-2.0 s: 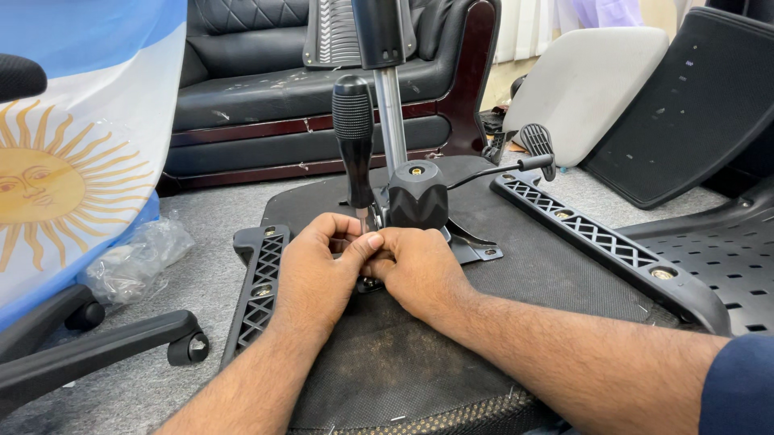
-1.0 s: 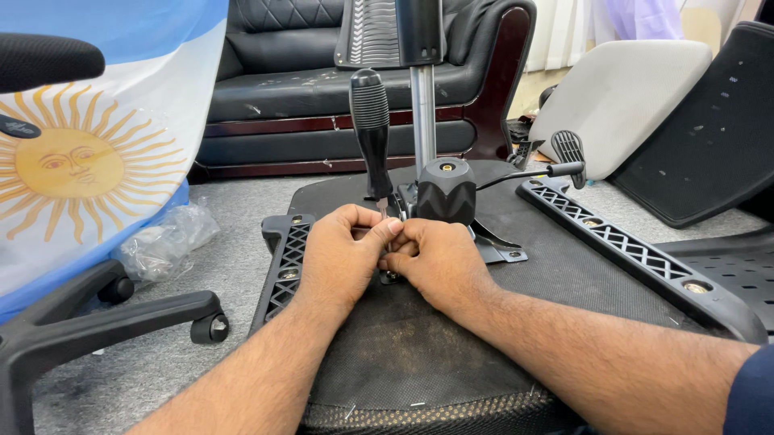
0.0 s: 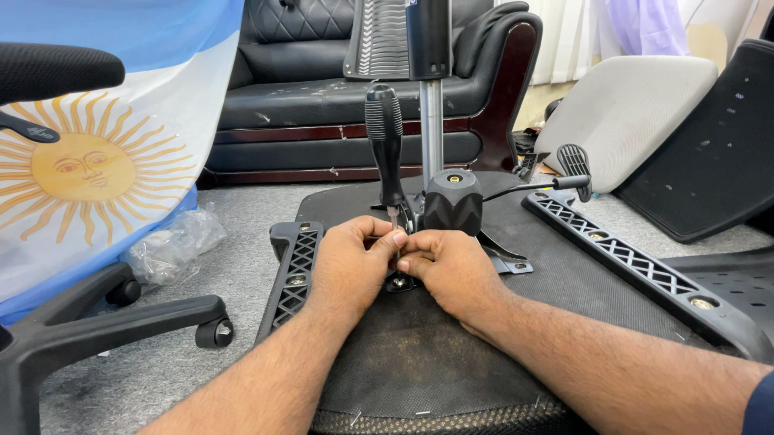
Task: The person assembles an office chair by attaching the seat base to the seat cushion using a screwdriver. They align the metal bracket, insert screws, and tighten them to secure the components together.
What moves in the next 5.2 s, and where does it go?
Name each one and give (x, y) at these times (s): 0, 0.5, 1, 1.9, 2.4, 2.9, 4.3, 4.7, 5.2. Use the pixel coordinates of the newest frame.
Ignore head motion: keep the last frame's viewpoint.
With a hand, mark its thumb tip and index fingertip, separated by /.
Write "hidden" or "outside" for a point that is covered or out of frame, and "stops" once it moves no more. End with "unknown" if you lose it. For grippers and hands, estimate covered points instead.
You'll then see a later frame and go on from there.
black-handled screwdriver: (389, 173) (388, 175) (395, 174) (406, 177) (406, 178) (401, 176) stops
right hand: (400, 262)/(390, 253) (399, 264)/(394, 257) (401, 267)/(398, 259) (403, 269)/(402, 263) (405, 269)/(404, 268) (402, 267)/(399, 262) (402, 272)/(403, 268) stops

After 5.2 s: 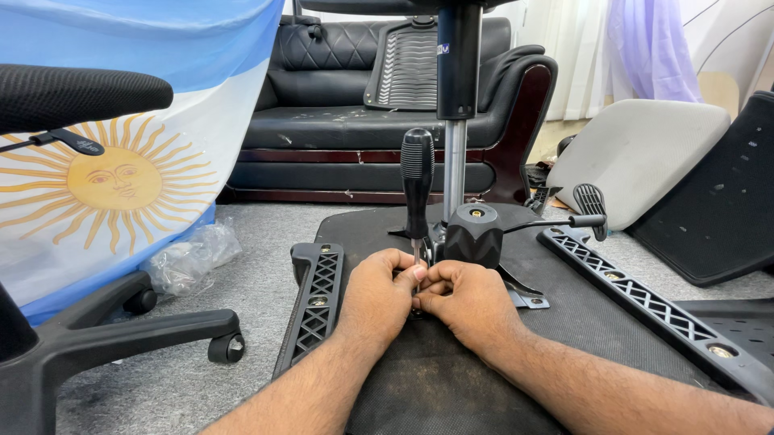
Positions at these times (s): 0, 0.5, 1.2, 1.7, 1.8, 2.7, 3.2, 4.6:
right hand: (416, 301)/(419, 292) (412, 302)/(419, 295) (416, 302)/(418, 294) (412, 303)/(421, 296) (412, 303)/(422, 298) (414, 303)/(419, 298) (415, 306)/(422, 301) (414, 209)/(406, 116)

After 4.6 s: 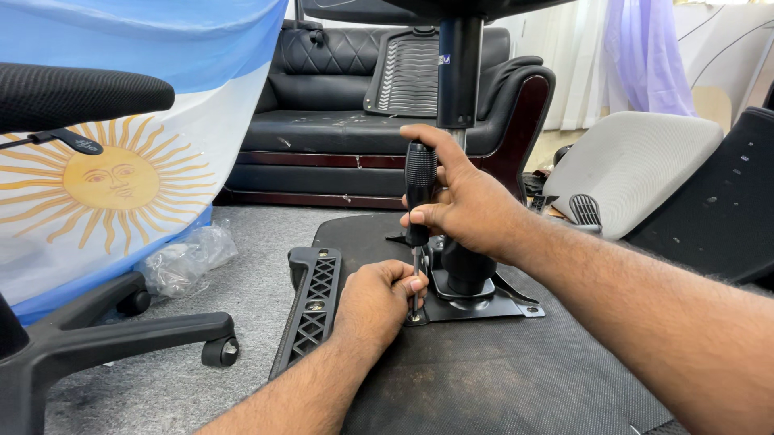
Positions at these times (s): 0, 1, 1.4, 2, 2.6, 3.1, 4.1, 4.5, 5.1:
black-handled screwdriver: (418, 211) (412, 214) (410, 210) (411, 215) (406, 213) (403, 215) (404, 216) (408, 213) (424, 214)
left hand: (424, 276)/(423, 293) (416, 272)/(425, 294) (412, 272)/(423, 290) (414, 272)/(425, 291) (415, 266)/(423, 287) (411, 264)/(421, 283) (411, 263)/(421, 285) (414, 265)/(424, 287) (417, 269)/(425, 289)
right hand: (415, 216)/(409, 123) (400, 217)/(398, 132) (390, 216)/(400, 125) (400, 210)/(394, 135) (390, 213)/(397, 133) (386, 208)/(376, 134) (388, 199)/(380, 136) (391, 195)/(398, 131) (405, 165)/(379, 129)

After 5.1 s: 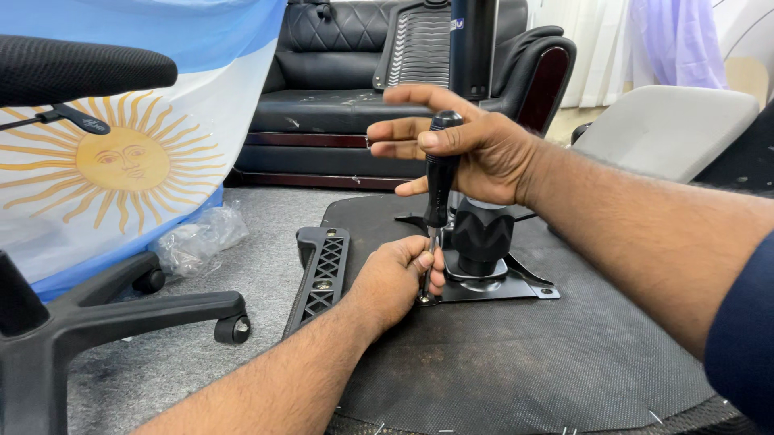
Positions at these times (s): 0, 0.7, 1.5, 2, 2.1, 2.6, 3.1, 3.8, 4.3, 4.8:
black-handled screwdriver: (439, 193) (426, 196) (440, 197) (426, 198) (430, 197) (568, 156) (721, 365) (761, 362) (743, 391) (682, 399)
black office chair seat with armrests and gas lift: (503, 308) (503, 308) (503, 308) (503, 308) (503, 308) (503, 308) (495, 302) (475, 285) (439, 255) (432, 242)
left hand: (431, 250)/(440, 270) (429, 250)/(437, 269) (432, 254)/(441, 276) (432, 254)/(441, 273) (432, 257)/(442, 274) (430, 268)/(424, 261) (332, 348)/(322, 319) (339, 383)/(320, 325) (304, 304)/(295, 261) (310, 272)/(300, 225)
right hand: (422, 140)/(394, 103) (388, 122)/(406, 137) (410, 93)/(437, 134) (408, 83)/(413, 132) (409, 85)/(418, 132) (482, 32)/(509, 63) (587, 327)/(625, 307) (613, 299)/(641, 304) (587, 335)/(605, 278) (545, 336)/(572, 271)

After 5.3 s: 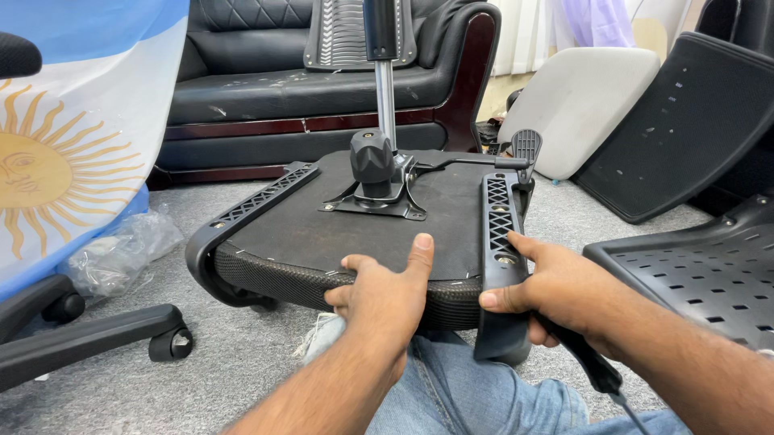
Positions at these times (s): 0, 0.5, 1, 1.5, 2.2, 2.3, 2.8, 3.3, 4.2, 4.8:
black-handled screwdriver: (597, 370) (532, 348) (516, 354) (513, 388) (519, 352) (530, 349) (542, 357) (538, 343) hidden hidden
black office chair seat with armrests and gas lift: (369, 227) (380, 196) (374, 185) (371, 192) (360, 186) (354, 183) (338, 197) (324, 218) (336, 220) (407, 213)
left hand: (425, 244)/(342, 268) (395, 229)/(351, 197) (368, 206)/(341, 196) (434, 235)/(390, 229) (368, 262)/(362, 234) (345, 259)/(346, 233) (238, 282)/(243, 259) (201, 310)/(216, 278) (229, 332)/(222, 304) (235, 291)/(262, 242)
right hand: (484, 300)/(517, 243) (436, 281)/(476, 217) (414, 309)/(443, 225) (414, 358)/(438, 269) (419, 318)/(421, 271) (430, 316)/(434, 271) (444, 315)/(449, 291) (443, 300)/(454, 292) (424, 262)/(444, 236) (440, 280)/(459, 257)

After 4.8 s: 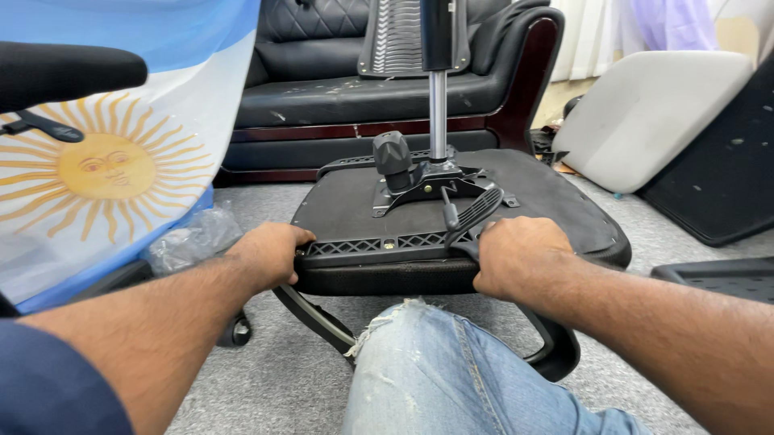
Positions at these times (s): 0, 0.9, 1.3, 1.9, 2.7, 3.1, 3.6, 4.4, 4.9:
black-handled screwdriver: hidden hidden (687, 283) (672, 306) (555, 291) (505, 301) (563, 305) (598, 320) (723, 370)
black office chair seat with armrests and gas lift: (453, 215) (462, 209) (464, 208) (455, 206) (439, 185) (434, 187) (385, 222) (392, 265) (417, 281)
left hand: (288, 281)/(312, 238) (447, 282)/(419, 274) (556, 282)/(435, 273) (533, 286)/(439, 248) (437, 254)/(374, 205) (394, 250)/(348, 195) (297, 291)/(276, 234) (258, 342)/(246, 273) (249, 350)/(250, 276)
right hand: (485, 282)/(504, 261) (472, 278)/(499, 248) (563, 225)/(614, 247) (599, 236)/(614, 252) (512, 218)/(527, 235) (457, 229)/(475, 255) (497, 225)/(508, 262) (536, 243)/(556, 256) (610, 271)/(630, 301)

